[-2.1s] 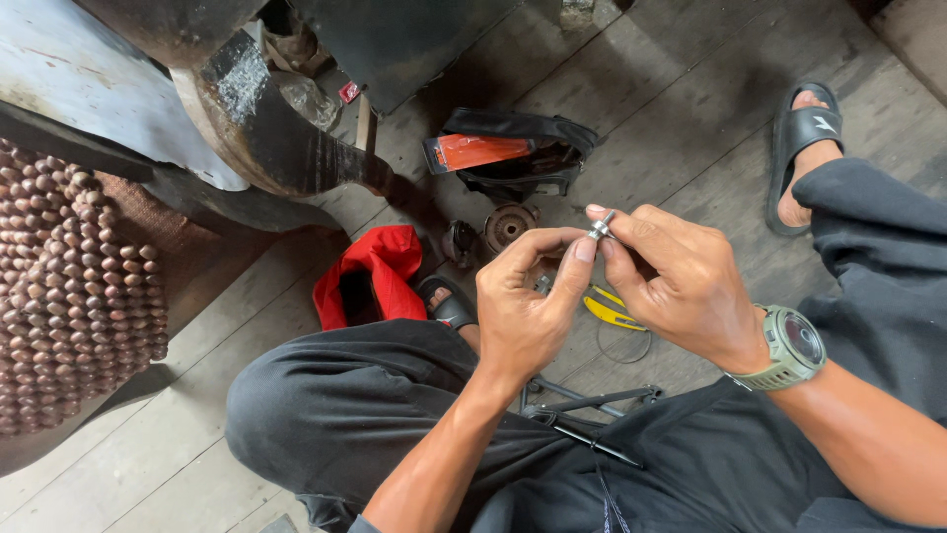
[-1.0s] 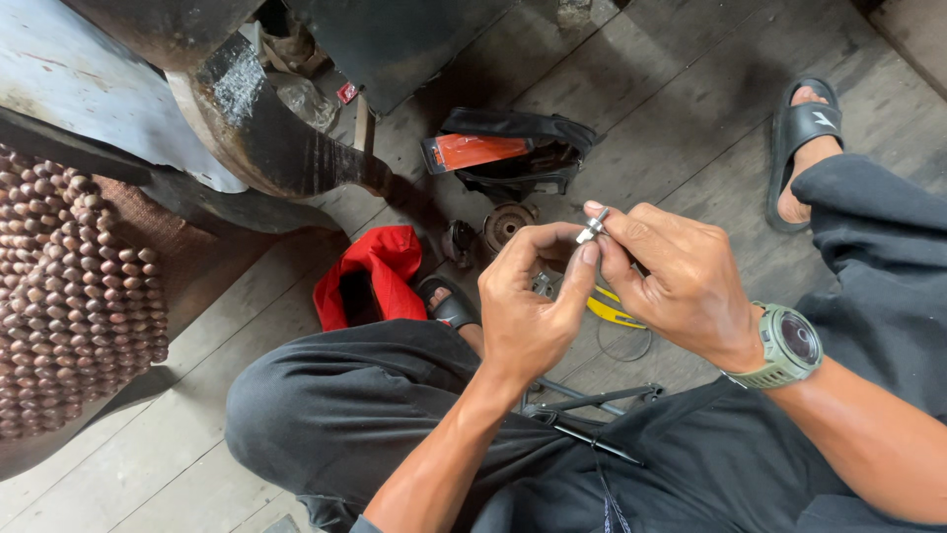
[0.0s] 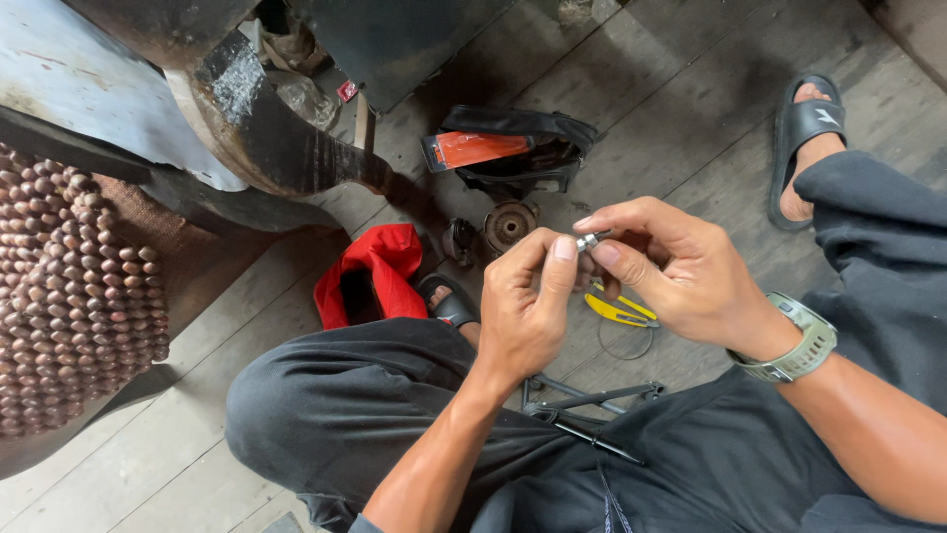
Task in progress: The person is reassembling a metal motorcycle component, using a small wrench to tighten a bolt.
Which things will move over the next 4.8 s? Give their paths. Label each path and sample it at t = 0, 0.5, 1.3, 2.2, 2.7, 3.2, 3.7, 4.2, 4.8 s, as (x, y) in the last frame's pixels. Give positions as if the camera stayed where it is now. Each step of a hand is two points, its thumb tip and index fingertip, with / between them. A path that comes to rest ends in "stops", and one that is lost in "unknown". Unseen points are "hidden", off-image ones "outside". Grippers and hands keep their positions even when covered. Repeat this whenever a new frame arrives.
left hand: (567, 240)/(591, 266) (583, 251)/(574, 223) (583, 249)/(582, 229) (582, 248)/(586, 234) (571, 243)/(588, 243) (572, 245)/(582, 243) (580, 251)/(583, 236) (570, 247)/(586, 244) (569, 243)/(581, 248)

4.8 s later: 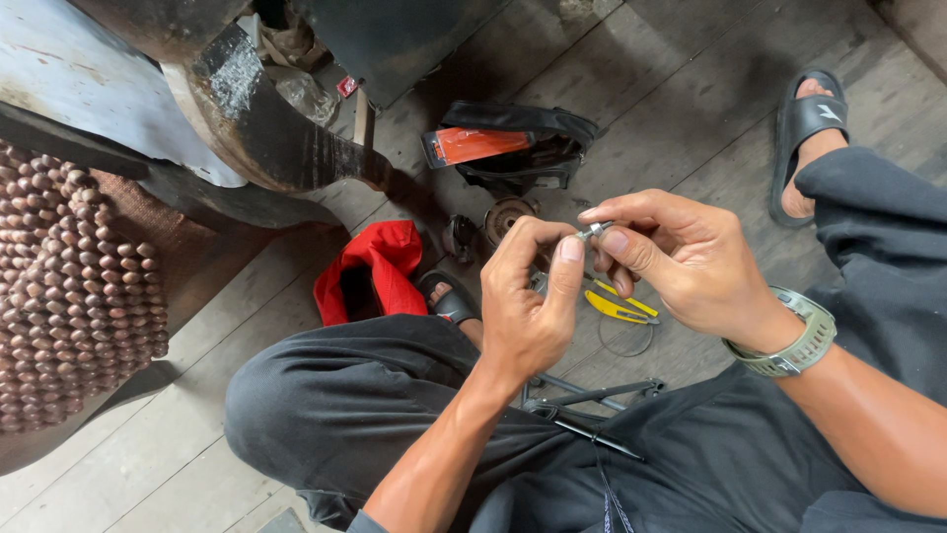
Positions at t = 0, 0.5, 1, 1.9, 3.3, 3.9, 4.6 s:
silver threaded bolt: (590, 231) (584, 233) (590, 234) (561, 253) (531, 264) (552, 259) (554, 259)
left hand: (570, 237)/(583, 243) (581, 245)/(588, 232) (567, 235)/(588, 256) (551, 266)/(561, 266) (507, 275)/(531, 287) (540, 268)/(555, 275) (529, 265)/(547, 282)
right hand: (606, 238)/(592, 218) (606, 237)/(592, 217) (607, 241)/(591, 218) (585, 257)/(571, 238) (549, 272)/(533, 255) (576, 265)/(561, 249) (574, 266)/(560, 250)

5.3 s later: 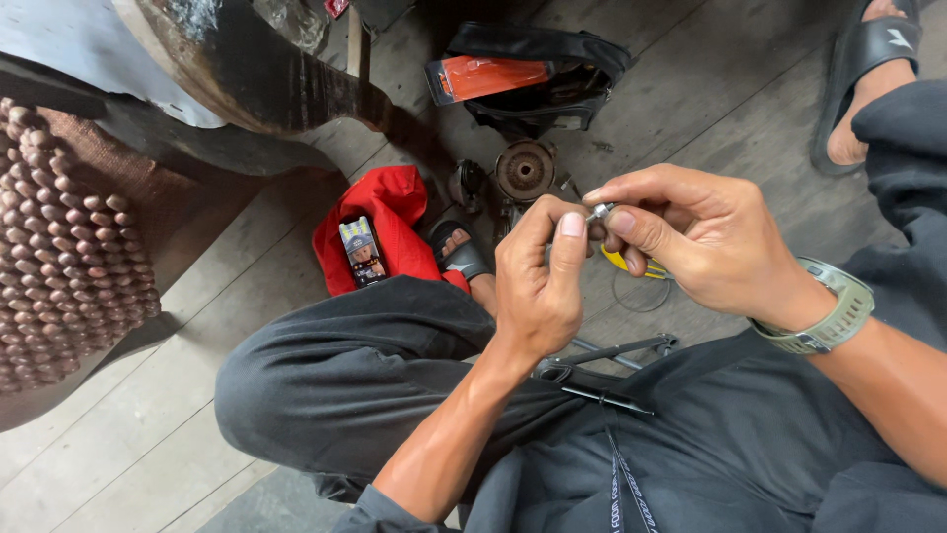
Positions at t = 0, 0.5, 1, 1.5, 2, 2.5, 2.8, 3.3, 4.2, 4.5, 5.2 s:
left hand: (572, 218)/(589, 242) (576, 221)/(585, 226) (570, 214)/(588, 245) (573, 220)/(577, 228) (567, 218)/(581, 221) (579, 216)/(584, 209) (583, 216)/(585, 202) (588, 218)/(586, 201) (563, 207)/(580, 253) (577, 222)/(574, 195) (564, 210)/(578, 234)
right hand: (614, 222)/(596, 203) (611, 219)/(593, 200) (609, 222)/(592, 201) (611, 218)/(593, 199) (611, 216)/(593, 197) (614, 210)/(595, 193) (614, 209)/(598, 193) (618, 203)/(600, 189) (611, 219)/(604, 205) (623, 203)/(620, 189) (618, 212)/(613, 198)

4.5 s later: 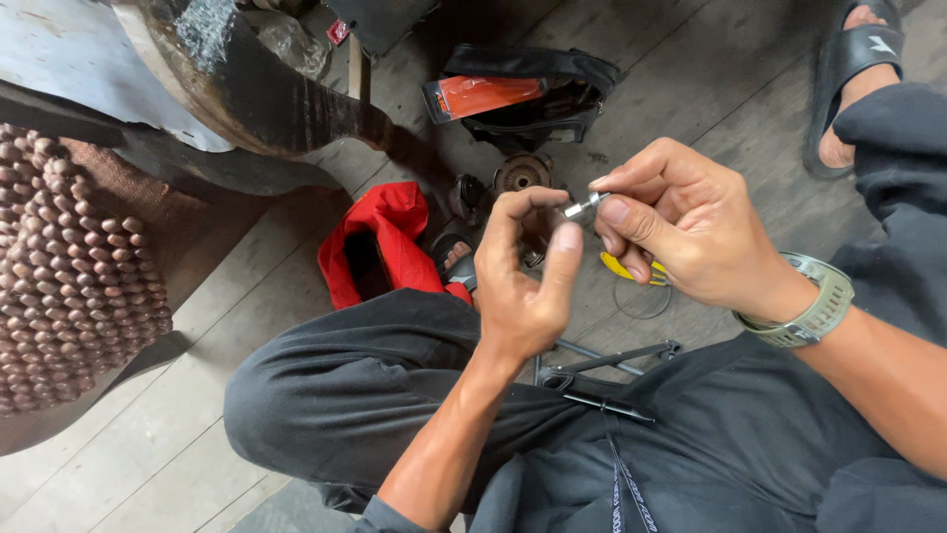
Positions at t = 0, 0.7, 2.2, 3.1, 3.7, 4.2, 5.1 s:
silver threaded bolt: (580, 207) (580, 217) (575, 218) (575, 212) (580, 217) (591, 209) (765, 217)
left hand: (565, 230)/(561, 205) (551, 219)/(567, 241) (573, 230)/(569, 216) (566, 230)/(564, 201) (554, 219)/(567, 245) (592, 219)/(595, 205) (753, 228)/(772, 208)
right hand: (608, 210)/(605, 198) (604, 219)/(598, 206) (605, 219)/(599, 205) (606, 216)/(600, 203) (602, 223)/(596, 208) (622, 211)/(622, 198) (785, 215)/(790, 190)

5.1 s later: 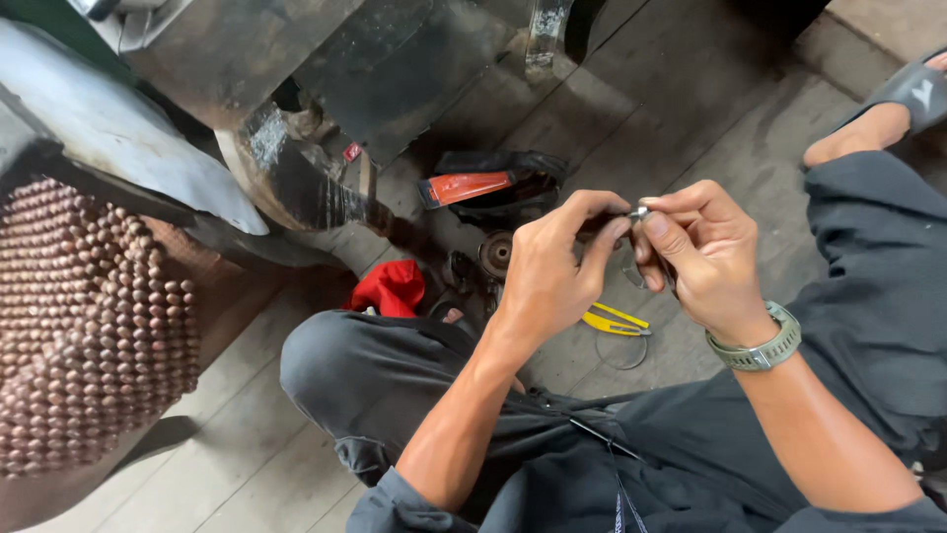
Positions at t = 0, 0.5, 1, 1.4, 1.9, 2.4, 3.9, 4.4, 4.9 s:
silver threaded bolt: (633, 215) (612, 225) (613, 242) (614, 236) (607, 239) (607, 243) (611, 243) (612, 244) (600, 222)
small silver wrench: (661, 264) (638, 268) (651, 241) (660, 239) (658, 243) (665, 244) (667, 246) (668, 252) (670, 216)
left hand: (619, 217)/(626, 203) (594, 220)/(605, 229) (605, 227)/(607, 249) (609, 233)/(608, 225) (610, 237)/(605, 222) (596, 224)/(604, 241) (616, 240)/(616, 224) (604, 231)/(592, 263) (586, 219)/(586, 242)
right hand: (652, 217)/(651, 200) (631, 230)/(621, 211) (622, 234)/(614, 244) (621, 237)/(618, 233) (623, 237)/(620, 232) (626, 236)/(624, 229) (630, 244)/(631, 235) (624, 243)/(628, 245) (648, 226)/(649, 221)

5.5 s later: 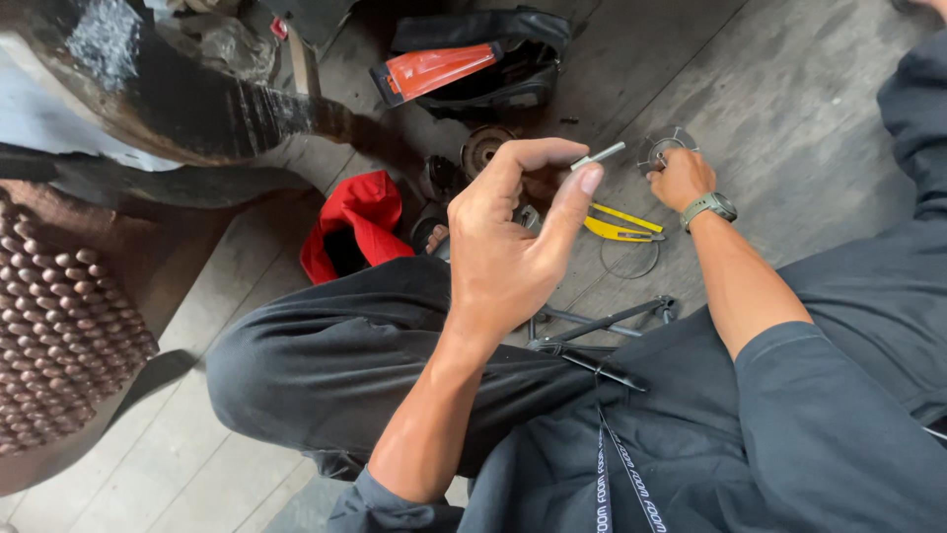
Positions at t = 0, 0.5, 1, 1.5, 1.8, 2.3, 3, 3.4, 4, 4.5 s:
silver threaded bolt: (598, 155) (611, 146) (592, 148) (586, 139) (609, 137) (606, 119) (605, 128) (606, 132) (613, 138) (619, 145)
small silver wrench: (651, 164) (631, 181) (638, 182) (651, 184) (665, 186) hidden hidden hidden hidden hidden
yellow-handled wire brush: (618, 215) (618, 215) (607, 213) (615, 157) hidden (902, 47) outside hidden hidden hidden
left hand: (591, 172)/(584, 154) (591, 167)/(590, 142) (573, 169)/(576, 154) (569, 168)/(567, 146) (596, 162)/(589, 144) (600, 141)/(593, 129) (596, 149)/(590, 144) (595, 150)/(590, 146) (598, 153)/(587, 147) (609, 163)/(601, 158)
right hand: (653, 175)/(662, 173) (633, 183)/(634, 186) (630, 195)/(632, 191) (617, 168)/(622, 161) (725, 120)/(692, 111) (669, 134)/(650, 138) (677, 138)/(658, 145) (682, 144)/(656, 153) (677, 145)/(656, 153) (695, 151)/(670, 156)

